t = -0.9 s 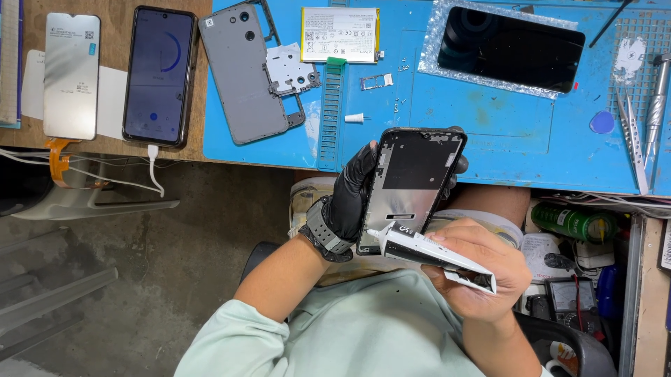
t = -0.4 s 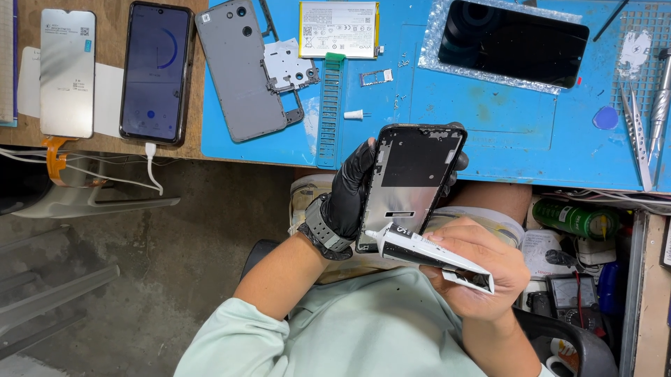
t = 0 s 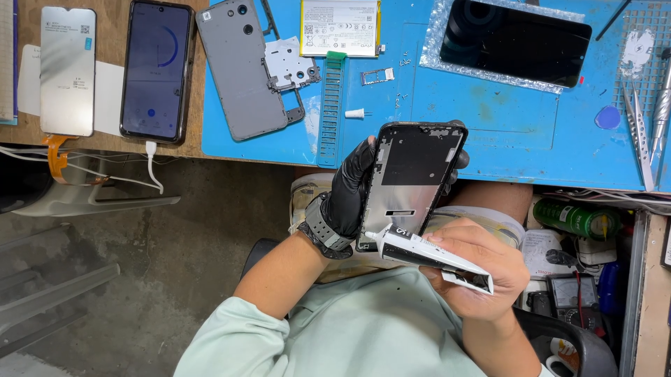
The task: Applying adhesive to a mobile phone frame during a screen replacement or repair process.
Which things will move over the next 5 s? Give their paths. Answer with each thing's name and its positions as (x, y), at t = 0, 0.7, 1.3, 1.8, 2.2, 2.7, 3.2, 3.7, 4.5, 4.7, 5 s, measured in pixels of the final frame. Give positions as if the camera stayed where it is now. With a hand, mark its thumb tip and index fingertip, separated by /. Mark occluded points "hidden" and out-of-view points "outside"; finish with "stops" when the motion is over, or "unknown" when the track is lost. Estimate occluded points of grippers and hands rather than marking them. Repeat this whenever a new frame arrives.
black and silver phone frame: (410, 183) (409, 180) (408, 176) (408, 175) (408, 175) (408, 174) (409, 173) (408, 173) (434, 216) (441, 226) (454, 213)
black and white adhesive tube: (433, 260) (428, 260) (425, 259) (425, 258) (423, 259) (422, 260) (420, 262) (420, 264) (507, 297) (462, 291) (490, 276)
left hand: (374, 171)/(375, 140) (371, 166)/(372, 136) (364, 162)/(366, 135) (338, 175)/(342, 155) (336, 176)/(342, 157) (335, 176)/(344, 158) (334, 174)/(345, 158) (368, 144)/(387, 126) (445, 166)/(481, 166) (455, 175)/(470, 190) (421, 170)/(436, 156)
right hand: (427, 264)/(435, 246) (422, 266)/(430, 246) (420, 267)/(428, 244) (420, 267)/(428, 245) (418, 267)/(427, 245) (417, 269)/(424, 246) (417, 271)/(423, 248) (416, 272)/(423, 249) (502, 307)/(485, 270) (468, 306)/(457, 270) (482, 290)/(483, 253)

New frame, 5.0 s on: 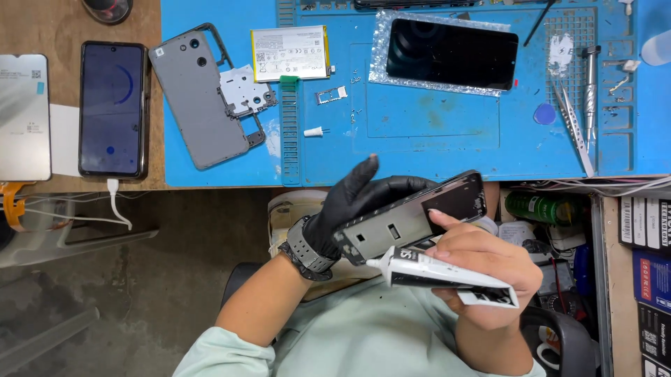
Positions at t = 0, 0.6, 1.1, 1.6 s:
black and silver phone frame: (411, 220) (430, 216) stops
black and white adhesive tube: (447, 276) (444, 243) (440, 243) (435, 245)
left hand: (379, 181)/(391, 167) (375, 190)/(375, 158) (379, 194)/(382, 160) (378, 199)/(379, 164)
right hand: (441, 291)/(439, 255) (434, 256)/(445, 229) (431, 252)/(443, 227) (428, 254)/(439, 229)

